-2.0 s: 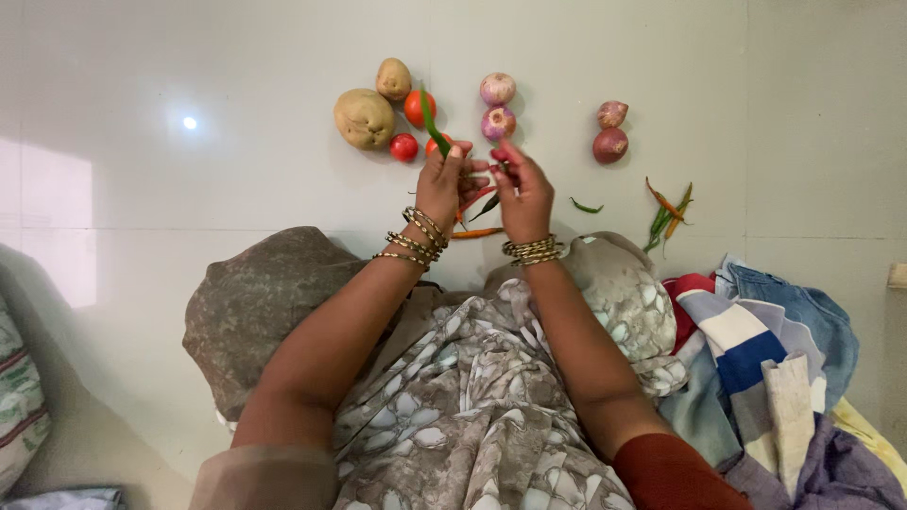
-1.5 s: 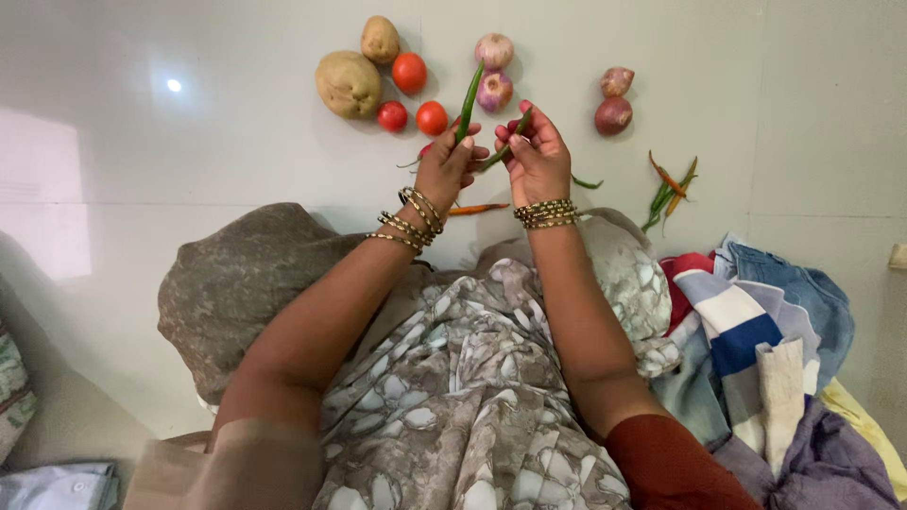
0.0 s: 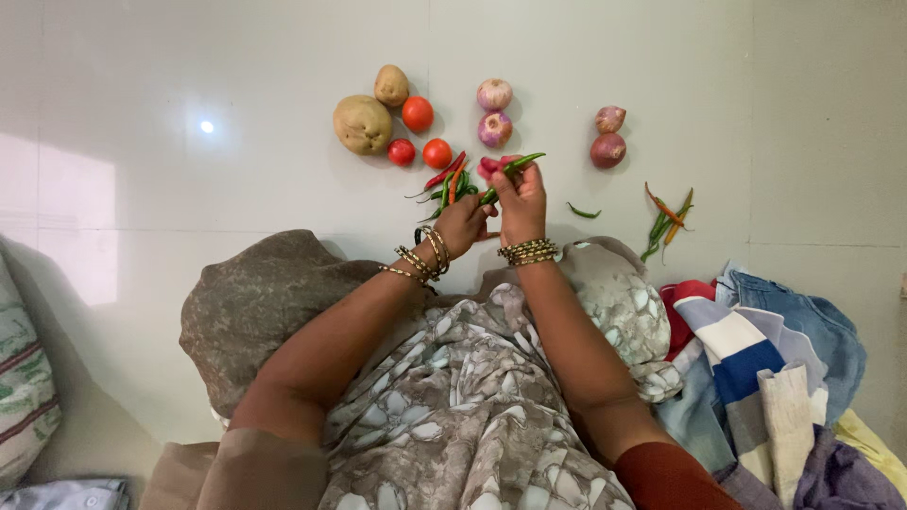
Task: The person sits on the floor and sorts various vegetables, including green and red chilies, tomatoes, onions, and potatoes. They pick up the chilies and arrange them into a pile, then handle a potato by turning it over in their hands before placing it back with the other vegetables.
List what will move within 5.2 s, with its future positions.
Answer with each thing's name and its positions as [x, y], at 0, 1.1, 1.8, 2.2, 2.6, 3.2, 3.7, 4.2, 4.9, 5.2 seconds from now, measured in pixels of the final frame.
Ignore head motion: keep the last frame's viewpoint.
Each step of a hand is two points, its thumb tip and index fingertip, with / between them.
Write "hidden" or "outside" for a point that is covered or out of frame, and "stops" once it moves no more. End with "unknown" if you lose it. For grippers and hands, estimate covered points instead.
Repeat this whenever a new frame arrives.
pair of long green chilies: [507, 174] [470, 153] [498, 169] [504, 193] [479, 165] [504, 203] [472, 158] [497, 201] [488, 198] [480, 180]
left hand: [489, 206]/[489, 215] [470, 184]/[471, 199] [487, 208]/[479, 214] [490, 221]/[478, 232] [468, 198]/[476, 208] [486, 230]/[474, 241] [467, 187]/[473, 196] [473, 242]/[485, 226] [463, 239]/[457, 237] [474, 200]/[453, 200]
right hand: [497, 175]/[504, 165] [516, 160]/[503, 154] [505, 169]/[497, 164] [564, 147]/[554, 141] [465, 176]/[466, 171] [539, 148]/[535, 150] [460, 175]/[460, 170] [552, 149]/[543, 150] [536, 154]/[537, 153] [530, 164]/[536, 156]

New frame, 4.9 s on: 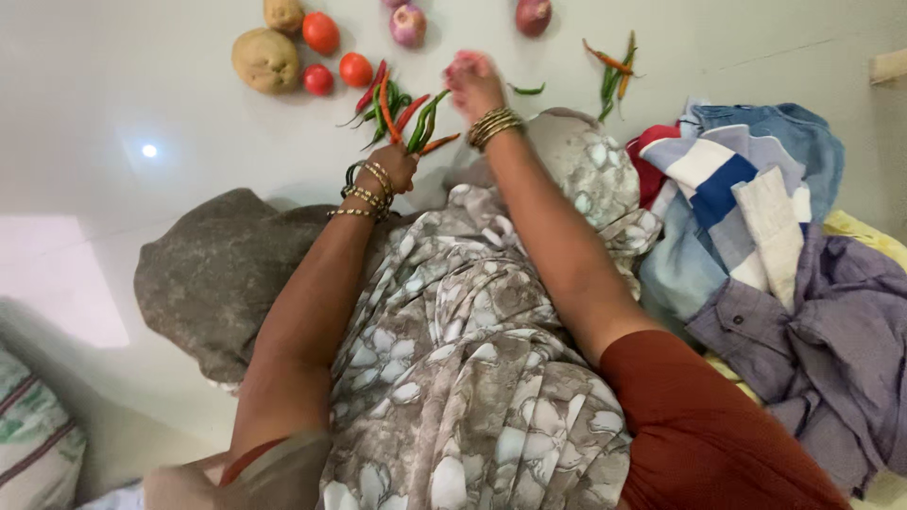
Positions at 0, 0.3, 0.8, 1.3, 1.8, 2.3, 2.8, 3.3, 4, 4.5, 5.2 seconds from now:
pair of long green chilies: [424, 123] [403, 105] [400, 108] [400, 108] [400, 108] [400, 108] hidden hidden hidden hidden hidden
orange chili and short green chili bunch: [608, 60] [608, 60] [608, 60] [600, 60] [555, 63] [555, 63] [556, 59] [547, 50] stops
pair of curved green chilies: [608, 86] [608, 86] [608, 86] [610, 62] [564, 63] [564, 63] [566, 50] [562, 44] [559, 67] stops
small curved green chili: [527, 91] [527, 91] [527, 91] [527, 91] [527, 91] [527, 91] [527, 91] [541, 61] [581, 63] [589, 64] [583, 72]
long yellow-green chili: [626, 65] [626, 65] [626, 65] [627, 44] [585, 28] stops
slender orange chili: [439, 143] [439, 143] [440, 137] [415, 122] stops
left hand: [411, 176]/[405, 176] [404, 130]/[384, 137] [435, 185]/[439, 179] [432, 189]/[429, 154] [431, 192]/[429, 155] [429, 193]/[428, 154] [429, 194]/[430, 153] [426, 195]/[425, 153] stops
right hand: [457, 56]/[460, 54] [455, 70]/[460, 58] [505, 27]/[514, 7] [588, 96]/[617, 64] [616, 153]/[618, 155] [589, 151]/[591, 144] [553, 97]/[545, 91] [548, 101]/[544, 79] [563, 102]/[576, 75] [602, 83]/[608, 79] [536, 88]/[555, 76]

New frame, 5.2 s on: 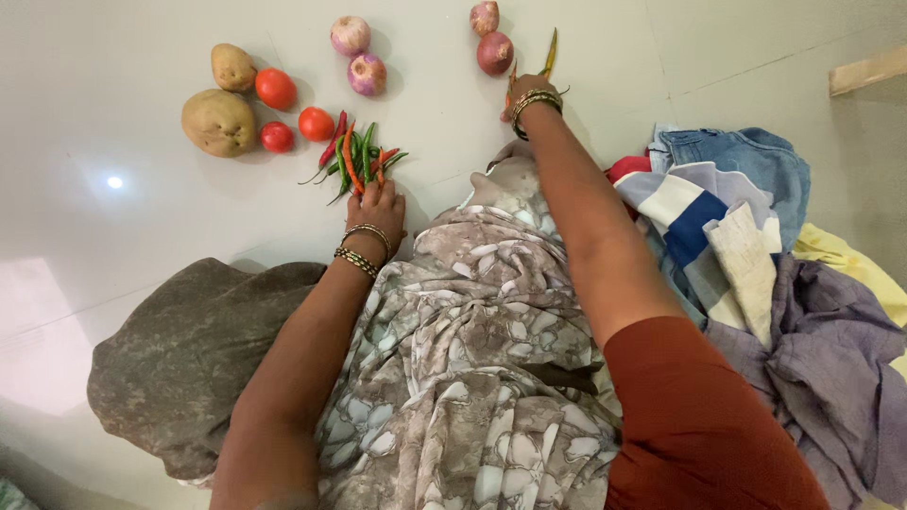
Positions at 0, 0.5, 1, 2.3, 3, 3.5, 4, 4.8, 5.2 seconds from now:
orange chili and short green chili bunch: [512, 89] [500, 81] [364, 110] [355, 113] [342, 115] [383, 112] [349, 115] [402, 133] [344, 111]
slender orange chili: [381, 166] [370, 167] [371, 203] stops
left hand: [402, 235]/[398, 196] [408, 212]/[402, 186] [366, 146]/[377, 135] [373, 152]/[379, 154] [358, 147]/[364, 146] [386, 162]/[383, 162] [363, 146]/[360, 153] [393, 171]/[392, 174] [356, 149]/[356, 152]
right hand: [503, 119]/[521, 107] [496, 97]/[501, 102] [364, 136]/[366, 138] [366, 124]/[361, 121] [347, 139]/[339, 136] [389, 106]/[380, 116] [382, 110]/[370, 110] [431, 71]/[418, 81] [349, 133]/[344, 133]

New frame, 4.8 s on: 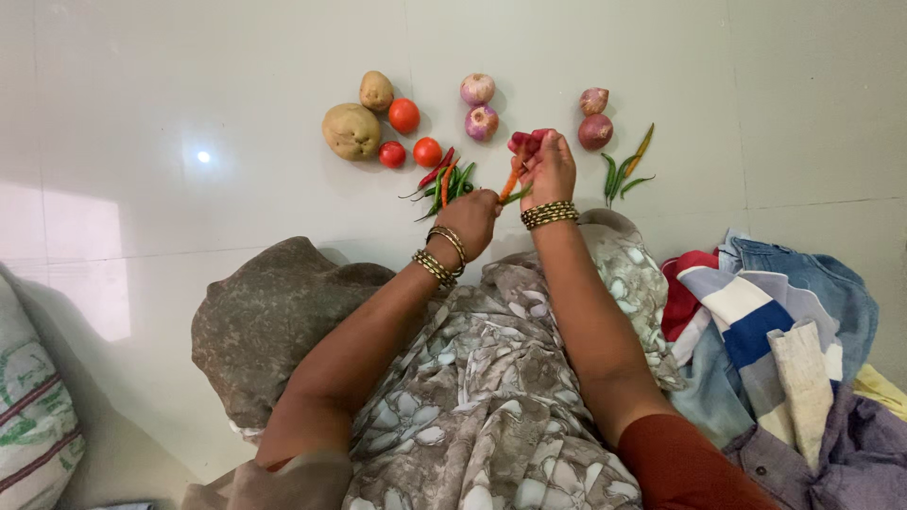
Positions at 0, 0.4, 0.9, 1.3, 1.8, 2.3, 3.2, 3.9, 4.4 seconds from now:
orange chili and short green chili bunch: [514, 176] [471, 147] [513, 183] [468, 142] [520, 180] [490, 149] [454, 186] stops
pair of curved green chilies: [615, 177] [615, 177] [615, 177] [615, 177] [615, 177] [615, 177] [623, 162] [613, 156] [598, 168]
left hand: [494, 207]/[490, 208] [466, 180]/[463, 182] [487, 210]/[487, 211] [456, 170]/[456, 171] [488, 208]/[484, 208] [471, 187]/[466, 183] [453, 206]/[437, 206] [459, 209]/[447, 205] [458, 211]/[447, 205]
right hand: [554, 130]/[537, 136] [467, 166]/[460, 164] [529, 137]/[516, 143] [464, 162]/[450, 160] [527, 138]/[509, 142] [474, 161]/[464, 162] [604, 169]/[610, 172] [610, 163]/[615, 159] [601, 172]/[609, 171]

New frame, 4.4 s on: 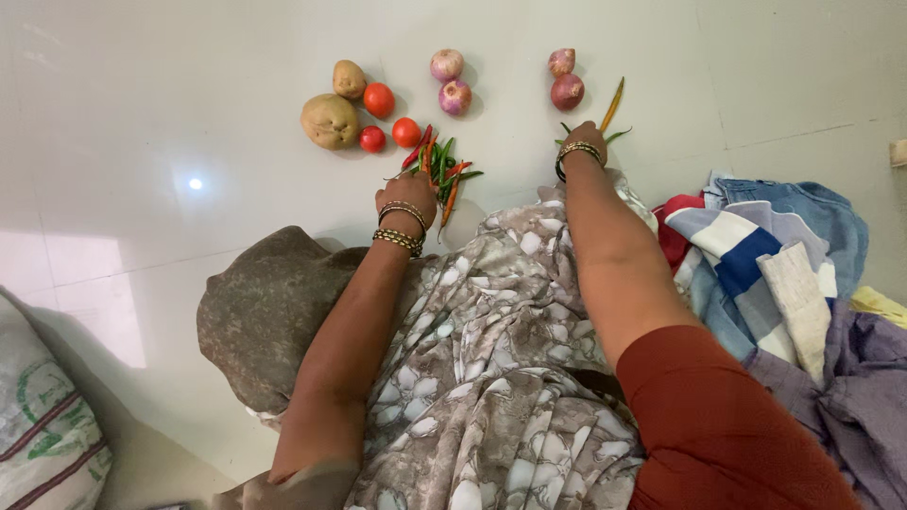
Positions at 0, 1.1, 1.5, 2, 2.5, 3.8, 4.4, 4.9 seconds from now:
pair of curved green chilies: [570, 132] [452, 139] [450, 137] [440, 130] [471, 151] [433, 126] [468, 162] [427, 127]
left hand: [434, 190]/[422, 186] [449, 170]/[457, 178] [446, 170]/[443, 177] [435, 165]/[435, 172] [463, 178]/[455, 189] [430, 160]/[428, 172] [462, 188]/[456, 194] [427, 157]/[427, 158]
right hand: [576, 137]/[584, 136] [457, 132]/[447, 140] [451, 138]/[441, 136] [429, 148]/[423, 150] [495, 95]/[479, 103] [443, 129]/[439, 128] [483, 108]/[471, 120] [431, 147]/[419, 150]

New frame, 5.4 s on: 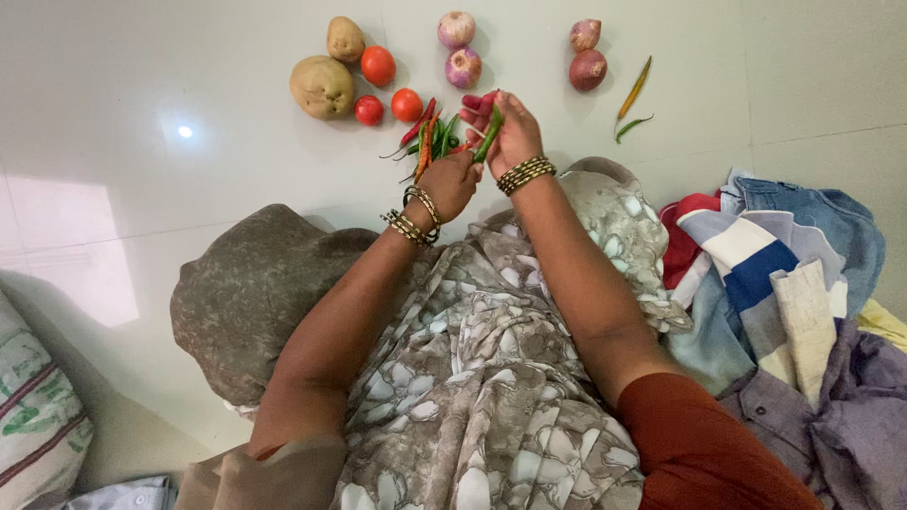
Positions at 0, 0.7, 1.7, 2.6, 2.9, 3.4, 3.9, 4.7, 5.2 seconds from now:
pair of curved green chilies: [489, 135] [466, 108] [454, 103] [456, 116] [455, 138] [449, 143] stops
small curved green chili: [632, 125] [632, 125] [632, 125] [632, 125] [632, 125] hidden hidden hidden [646, 110]
long yellow-green chili: [635, 88] [635, 88] [635, 88] [635, 88] [635, 88] [635, 88] [635, 88] [637, 93] [726, 134]
left hand: [479, 164]/[469, 171] [454, 146]/[452, 157] [449, 142]/[448, 151] [456, 155]/[452, 163] [455, 169]/[446, 175] [429, 162]/[419, 159] [431, 164]/[418, 154] [446, 206]/[447, 199] [482, 288]/[494, 277]
right hand: [504, 90]/[492, 100] [450, 120]/[444, 124] [460, 114]/[446, 122] [445, 126]/[438, 129] [482, 102]/[481, 104] [567, 59]/[576, 55] [616, 113]/[637, 97] [631, 103]/[644, 99] [665, 113]/[680, 109]

